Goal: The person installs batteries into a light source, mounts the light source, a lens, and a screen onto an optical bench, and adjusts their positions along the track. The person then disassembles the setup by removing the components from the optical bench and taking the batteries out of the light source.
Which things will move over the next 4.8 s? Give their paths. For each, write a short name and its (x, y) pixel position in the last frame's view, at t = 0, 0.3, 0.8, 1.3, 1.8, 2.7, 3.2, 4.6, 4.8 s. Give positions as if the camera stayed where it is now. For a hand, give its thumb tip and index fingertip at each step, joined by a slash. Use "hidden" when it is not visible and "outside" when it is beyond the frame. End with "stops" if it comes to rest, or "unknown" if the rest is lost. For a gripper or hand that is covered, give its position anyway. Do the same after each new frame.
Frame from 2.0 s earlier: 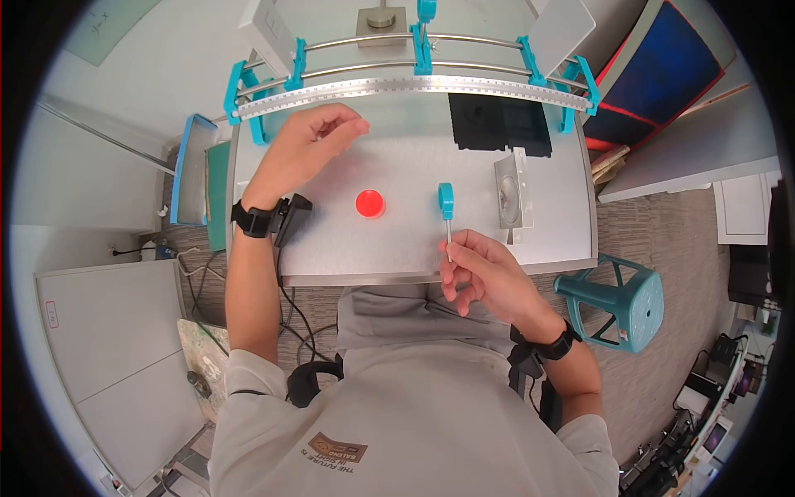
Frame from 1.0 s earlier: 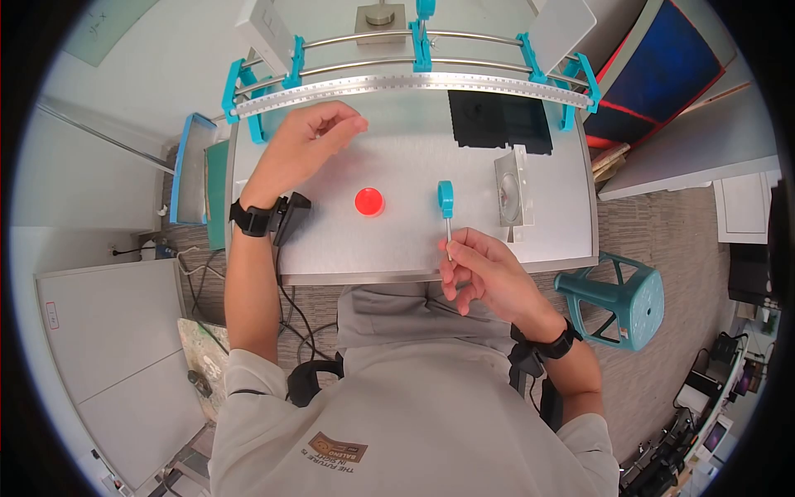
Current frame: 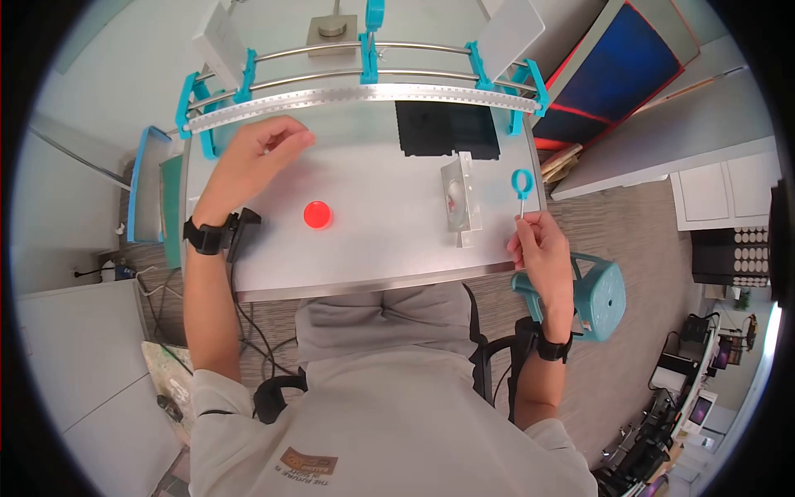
clear plastic holder with round lens: (461, 198) (461, 198) (461, 198) (467, 193) (480, 207) stops
red round cap: (318, 215) (318, 215) (318, 215) (318, 215) (318, 215) (318, 215) (318, 215) (420, 230) (498, 205)
right hand: (520, 222)/(517, 226) (523, 226)/(522, 224) (526, 225)/(529, 220) (471, 209)/(491, 205) (493, 216)/(508, 205) (466, 235)/(506, 195) (518, 219)/(528, 214) (414, 247)/(416, 216) (487, 216)/(499, 190)

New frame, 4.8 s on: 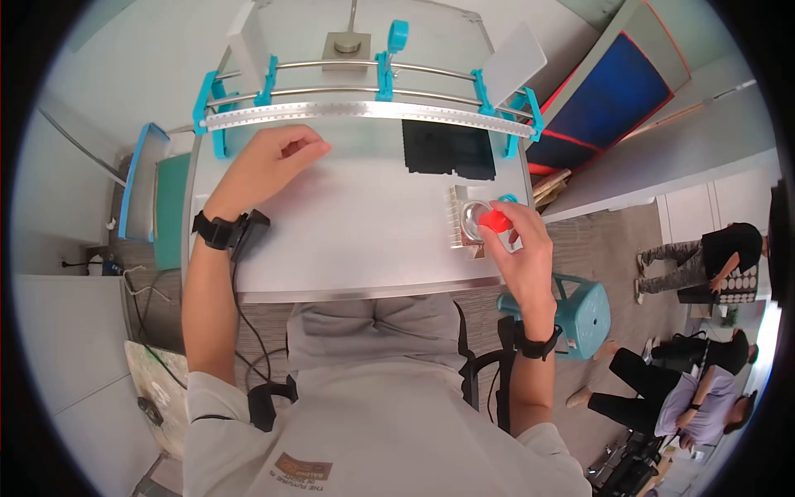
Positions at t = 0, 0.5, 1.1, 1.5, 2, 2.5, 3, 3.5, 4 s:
red round cap: (494, 221) (478, 222) stops
left hand: (322, 150)/(317, 153) (319, 148)/(315, 155) (325, 153)/(324, 158) (326, 148)/(325, 159) (323, 149)/(327, 161) (324, 150)/(327, 162) (361, 78)/(363, 72) (386, 71)/(389, 61) (386, 67)/(383, 66)
right hand: (485, 231)/(496, 207) (488, 224)/(502, 199) (546, 199)/(531, 210) (540, 200)/(526, 210) (537, 199)/(523, 206) (528, 202)/(516, 204) (452, 126)/(451, 122) (403, 77)/(405, 73) (401, 74)/(401, 72)

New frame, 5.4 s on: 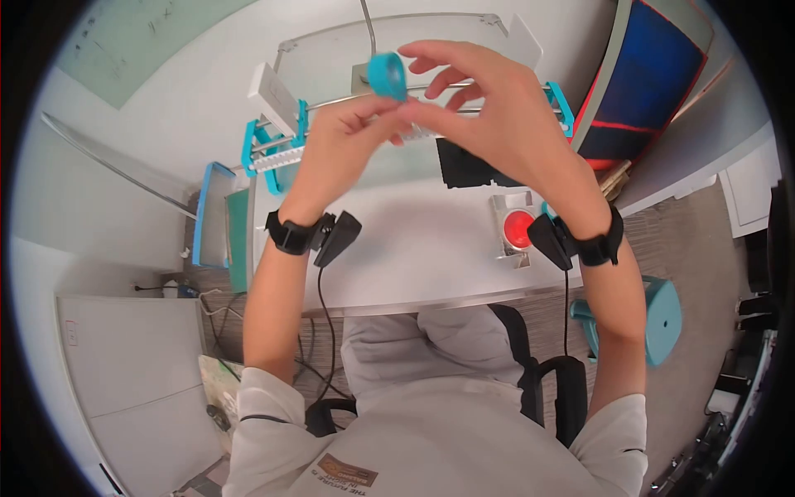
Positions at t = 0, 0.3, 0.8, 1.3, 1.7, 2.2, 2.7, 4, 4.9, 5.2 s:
teal-framed lens on metal rod: (388, 78) (431, 139) (468, 210) (472, 212) (473, 210) (473, 210) (472, 215) hidden hidden hidden
white screen plate: (523, 45) (523, 45) (523, 45) (523, 45) (523, 45) (523, 45) (519, 59) (435, 214) (432, 221) (426, 243)
left hand: (400, 116)/(412, 108) (442, 180)/(456, 173) (417, 174)/(427, 176) (419, 176)/(429, 180) (420, 175)/(428, 181) (418, 174)/(426, 180) (413, 170)/(422, 172) (436, 236)/(446, 158) (409, 165)/(430, 145) (410, 166)/(422, 166)
right hand: (415, 107)/(409, 59) (438, 165)/(436, 117) (473, 218)/(487, 204) (479, 219)/(488, 199) (478, 221)/(487, 200) (472, 220)/(493, 204) (515, 70)/(550, 88) (420, 201)/(446, 211) (460, 267)/(425, 184) (449, 282)/(423, 215)

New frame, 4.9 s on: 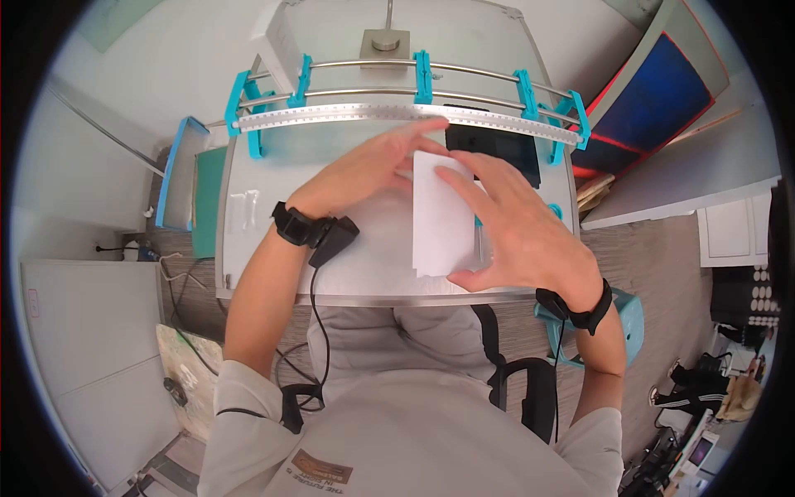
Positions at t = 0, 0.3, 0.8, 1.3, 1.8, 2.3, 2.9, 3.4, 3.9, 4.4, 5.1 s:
white screen plate: (443, 215) (426, 236) (425, 235) (426, 235) (428, 236) stops
white light source box with red switch: (277, 47) (277, 47) (277, 47) (277, 47) (277, 47) (277, 47) (277, 47) (278, 49) (269, 44) (385, 121) (434, 168)
left hand: (431, 149)/(447, 130) (424, 149)/(433, 151) (417, 215)/(434, 191) (418, 212)/(436, 191) (429, 186)/(434, 176) (431, 181)/(437, 174) (376, 155)/(379, 142) (291, 75)/(281, 15) (280, 67)/(284, 23) (415, 111)/(405, 95) (428, 169)/(433, 121)
right hand: (463, 267)/(446, 174) (445, 280)/(428, 205) (490, 234)/(486, 200) (483, 225)/(485, 202) (449, 273)/(440, 211) (455, 266)/(454, 203) (609, 135)/(591, 140) (596, 138)/(584, 145) (589, 138)/(577, 143) (566, 141)/(544, 153) (461, 167)/(471, 171)

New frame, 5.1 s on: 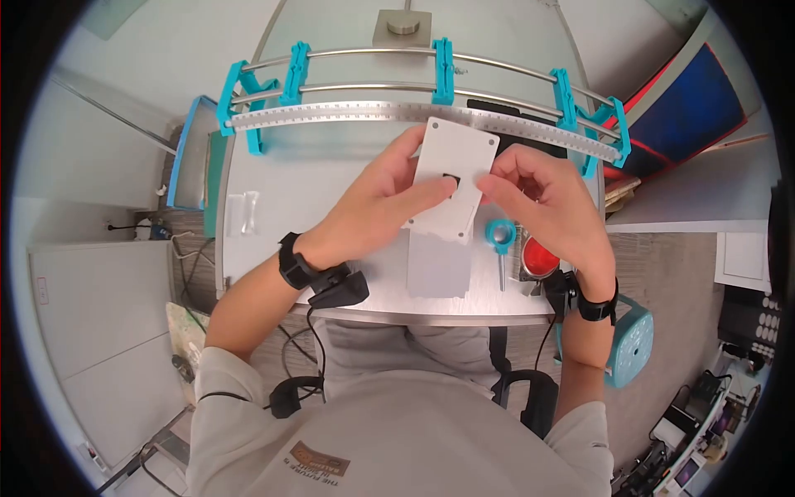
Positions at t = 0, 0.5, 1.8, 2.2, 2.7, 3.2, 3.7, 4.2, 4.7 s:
white light source box with red switch: (451, 180) (437, 176) (437, 173) (438, 172) (438, 173) (437, 173) (436, 171) (430, 166) (430, 163)
left hand: (443, 186)/(453, 126) (443, 177)/(460, 129) (443, 179)/(456, 135) (443, 180)/(456, 137) (444, 180)/(455, 135) (453, 195)/(460, 140) (415, 137)/(464, 137) (406, 133)/(437, 94) (404, 132)/(432, 102)
right hand: (482, 187)/(493, 190) (477, 176)/(479, 166) (474, 172)/(475, 166) (475, 173)/(475, 164) (474, 174)/(473, 162) (475, 172)/(474, 164) (477, 169)/(477, 161) (477, 183)/(476, 148) (465, 228)/(454, 172)

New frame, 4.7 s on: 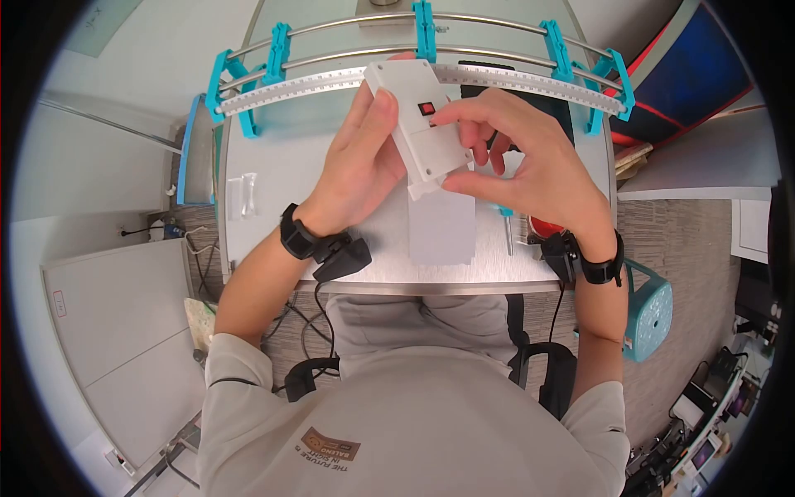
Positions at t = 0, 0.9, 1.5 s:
left hand: (381, 90)/(413, 61) (392, 96)/(418, 62) (405, 100)/(424, 65)
right hand: (460, 186)/(439, 125) (460, 185)/(446, 130) (456, 189)/(463, 134)

